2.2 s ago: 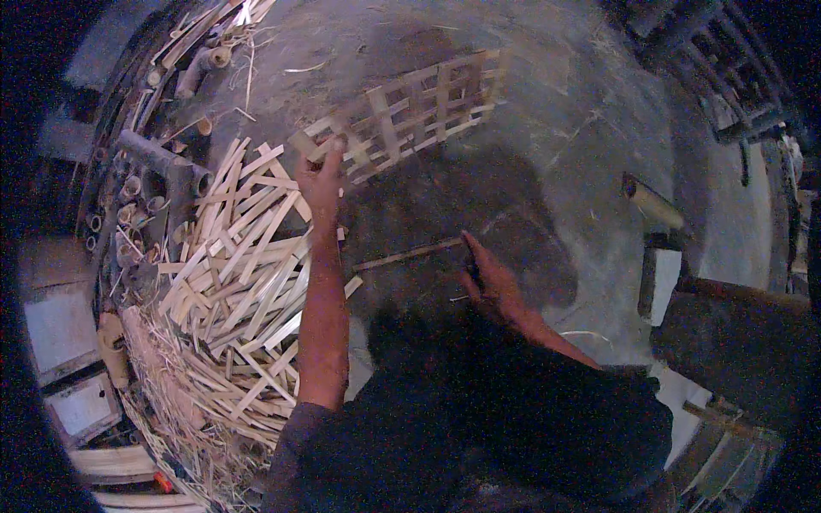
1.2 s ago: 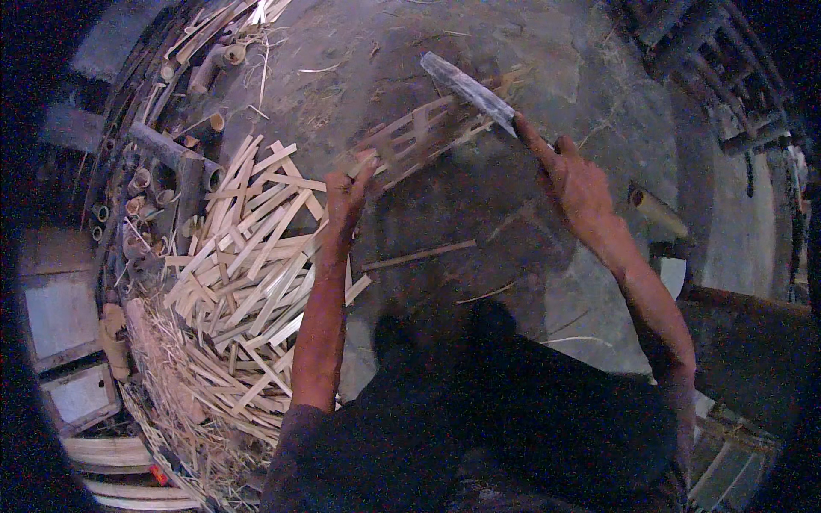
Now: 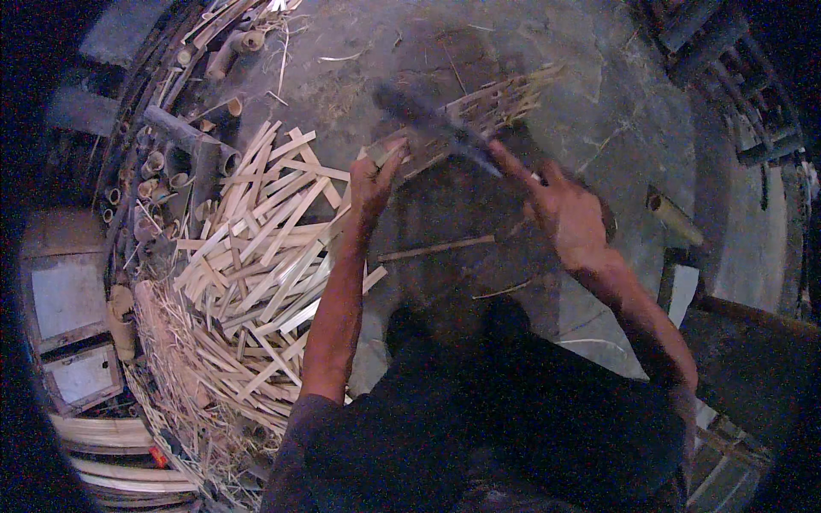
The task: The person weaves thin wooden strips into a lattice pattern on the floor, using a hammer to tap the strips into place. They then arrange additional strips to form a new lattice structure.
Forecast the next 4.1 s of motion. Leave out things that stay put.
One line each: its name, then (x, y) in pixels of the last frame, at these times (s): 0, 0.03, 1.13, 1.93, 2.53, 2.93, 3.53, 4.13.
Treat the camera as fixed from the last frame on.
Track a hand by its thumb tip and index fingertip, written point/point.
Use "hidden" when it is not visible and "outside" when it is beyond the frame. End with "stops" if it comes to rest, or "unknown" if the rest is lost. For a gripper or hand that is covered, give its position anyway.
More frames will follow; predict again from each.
woven bamboo lattice panel: (459, 124) (460, 122) (436, 126) (427, 123) (425, 117) (431, 113) (433, 116) (418, 130)
long machete knife: (462, 141) (463, 143) (537, 112) (523, 115) (546, 92) (569, 72) (577, 90) (569, 200)
left hand: (399, 155)/(397, 144) (400, 155)/(397, 143) (378, 156)/(372, 151) (363, 161)/(363, 155) (355, 148)/(352, 148) (357, 147)/(354, 148) (359, 148)/(359, 144) (348, 167)/(355, 170)
right hand: (537, 204)/(502, 147) (534, 206)/(497, 150) (576, 183)/(562, 127) (563, 184)/(551, 129) (583, 156)/(566, 103) (593, 151)/(585, 98) (596, 165)/(592, 107) (571, 237)/(580, 203)

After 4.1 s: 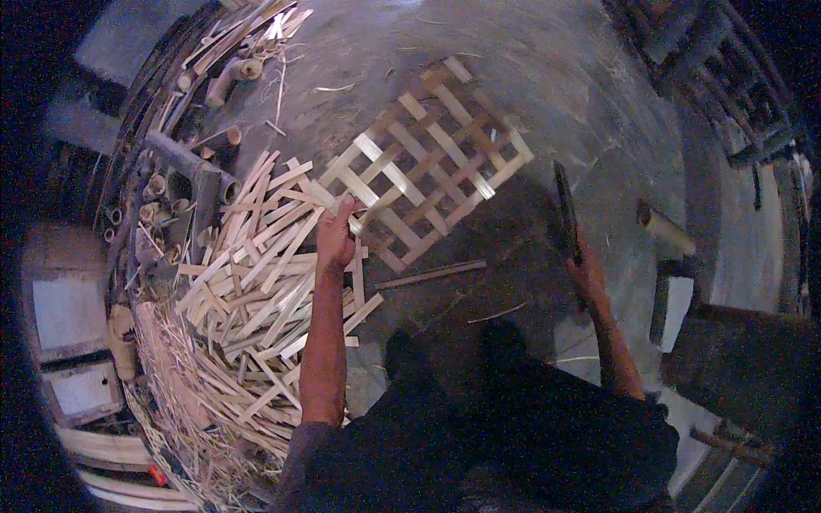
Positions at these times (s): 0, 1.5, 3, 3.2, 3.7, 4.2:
woven bamboo lattice panel: (421, 160) (435, 205) (442, 212) stops
long machete knife: (568, 224) (573, 229) (546, 260) (539, 265) (475, 258) (460, 274)
left hand: (353, 197)/(360, 200) (426, 271)/(449, 247) (474, 265)/(461, 253) (477, 264)/(463, 251) (396, 282)/(390, 258) (399, 283)/(392, 267)
right hand: (571, 261)/(579, 227) (573, 265)/(585, 241) (568, 268)/(581, 277) (568, 278)/(578, 277) (509, 280)/(517, 283) (491, 279)/(504, 284)

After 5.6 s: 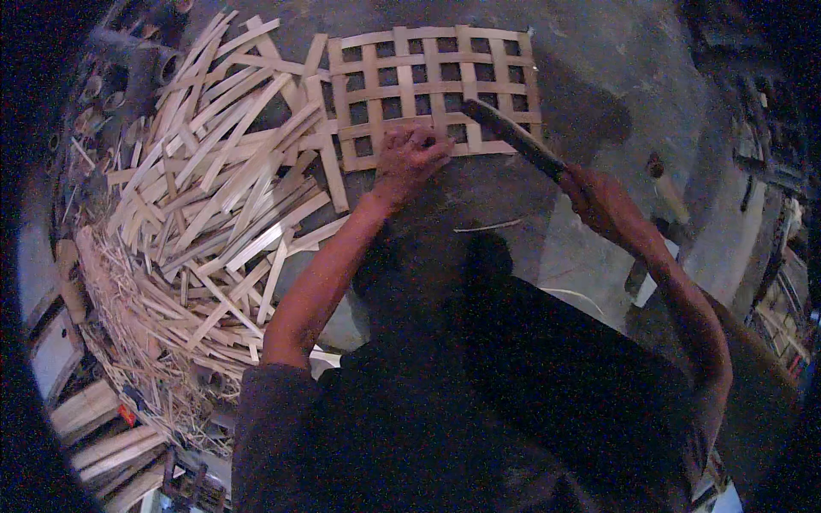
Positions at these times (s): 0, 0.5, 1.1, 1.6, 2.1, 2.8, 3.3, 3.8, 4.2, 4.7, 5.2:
woven bamboo lattice panel: (435, 92) (435, 92) (435, 92) (435, 92) (435, 92) (435, 92) (435, 92) (435, 92) (435, 92) (434, 96) (452, 92)
long machete knife: (529, 146) (553, 173) (560, 165) (562, 162) (572, 158) (569, 112) (576, 131) (559, 140) (583, 142) (578, 169) (578, 191)
left hand: (445, 161)/(450, 141) (438, 160)/(446, 145) (434, 160)/(445, 146) (437, 160)/(447, 147) (458, 174)/(455, 135) (471, 161)/(468, 121) (468, 161)/(467, 121) (472, 155)/(470, 122) (421, 100)/(412, 73) (418, 104)/(409, 82) (398, 80)/(413, 48)
right hand: (565, 180)/(569, 181) (584, 194)/(589, 193) (590, 193)/(594, 197) (588, 195)/(594, 201) (591, 196)/(591, 206) (591, 169)/(593, 174) (596, 169)/(598, 178) (588, 171)/(591, 189) (589, 174)/(584, 190) (576, 187)/(563, 198) (569, 120)/(550, 111)

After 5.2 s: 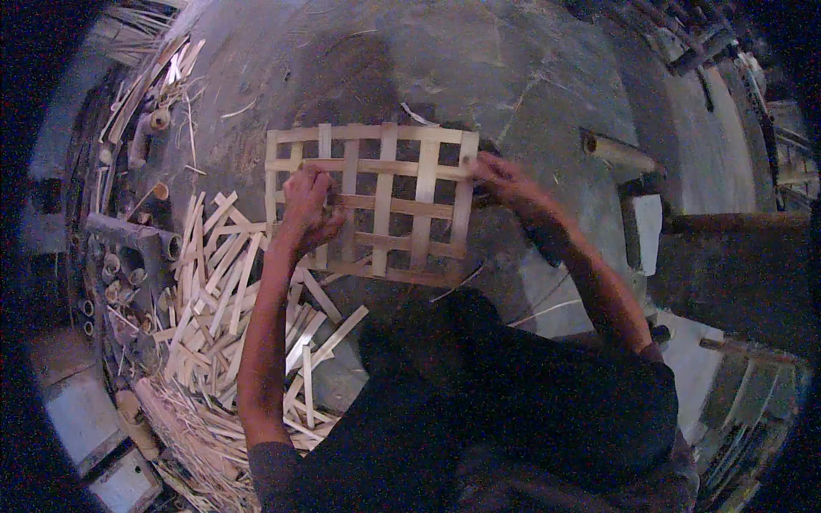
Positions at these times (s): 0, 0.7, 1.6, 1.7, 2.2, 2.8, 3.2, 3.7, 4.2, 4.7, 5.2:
long machete knife: (526, 215) (526, 215) (529, 170) (519, 168) (503, 186) (501, 195) (475, 192) (460, 192) (461, 191) (426, 185) (401, 228)
left hand: (336, 206)/(333, 176) (310, 223)/(314, 215) (405, 225)/(405, 208) (413, 222)/(408, 209) (414, 222)/(406, 213) (413, 222)/(405, 211) (392, 237)/(386, 221) (393, 236)/(390, 226) (393, 236)/(390, 228) (362, 253)/(348, 231) (346, 266)/(339, 255)
right hand: (472, 164)/(461, 165) (456, 292)/(458, 302) (548, 212)/(556, 195) (550, 205)/(559, 194) (534, 188)/(546, 186) (535, 195)/(545, 191) (513, 195)/(523, 192) (498, 206)/(509, 202) (500, 206)/(511, 202) (468, 209)/(470, 207) (433, 229)/(443, 227)

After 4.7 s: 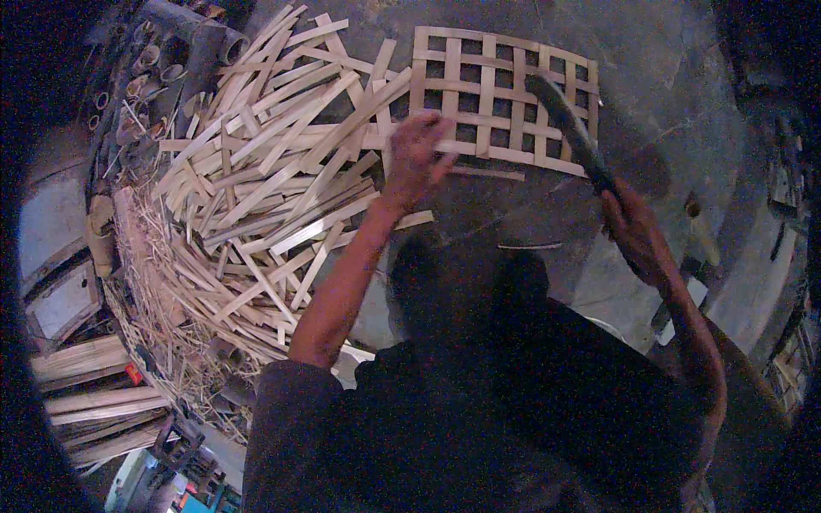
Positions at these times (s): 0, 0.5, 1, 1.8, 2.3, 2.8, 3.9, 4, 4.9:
woven bamboo lattice panel: (504, 96) (504, 96) (504, 96) (504, 96) (504, 96) (504, 96) (509, 77) (505, 72) (497, 73)
long machete knife: (581, 144) (522, 162) (535, 160) (527, 152) (603, 153) (614, 205) (642, 196) (635, 196) (586, 149)
left hand: (456, 157)/(458, 128) (428, 159)/(428, 144) (442, 111)/(452, 80) (446, 115)/(465, 91) (450, 120)/(459, 85) (518, 165)/(534, 141) (514, 167)/(532, 139) (473, 162)/(502, 140) (506, 163)/(506, 142)
right hand: (604, 193)/(599, 190) (555, 184)/(557, 187) (565, 185)/(573, 190) (573, 180)/(573, 186) (627, 197)/(627, 202) (637, 233)/(640, 233) (659, 234)/(664, 222) (657, 230)/(661, 221) (620, 186)/(623, 182)

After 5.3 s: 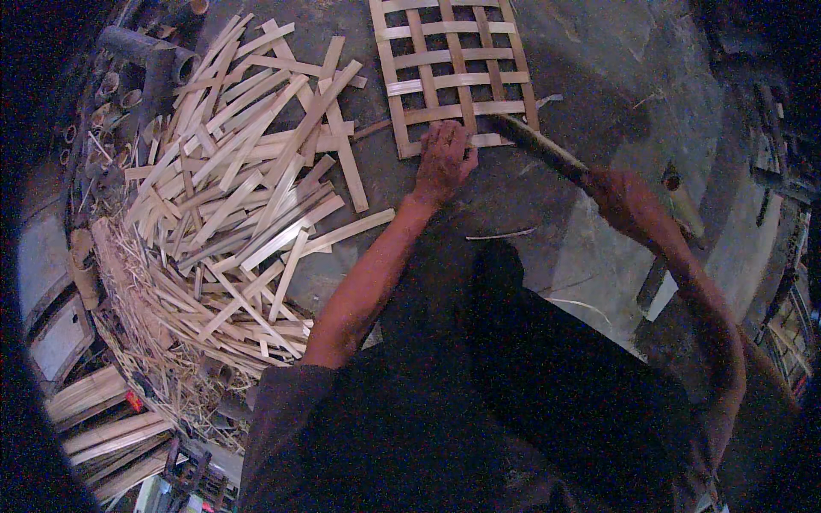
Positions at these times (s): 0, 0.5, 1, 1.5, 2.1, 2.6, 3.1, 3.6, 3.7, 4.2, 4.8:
woven bamboo lattice panel: (453, 62) (453, 62) (453, 62) (453, 62) (453, 62) (453, 62) (453, 62) (470, 61) (462, 78) (426, 87) (471, 109)
long machete knife: (553, 155) (616, 150) (553, 166) (510, 139) (487, 145) (532, 126) (552, 151) (574, 130) (603, 150) (586, 160) (595, 171)
left hand: (470, 150)/(467, 129) (468, 152)/(465, 131) (462, 154)/(451, 132) (505, 186)/(498, 147) (508, 190)/(499, 159) (488, 184)/(477, 141) (467, 183)/(453, 141) (439, 162)/(447, 139) (400, 164)/(412, 144) (442, 162)/(438, 118) (413, 218)/(447, 173)
right hand: (586, 178)/(595, 183) (606, 200)/(619, 174) (581, 209)/(581, 196) (559, 163)/(564, 156) (531, 163)/(535, 159) (569, 151)/(578, 154) (585, 177)/(589, 177) (593, 170)/(588, 183) (605, 171)/(598, 183) (584, 176)/(574, 180) (597, 166)/(597, 154)

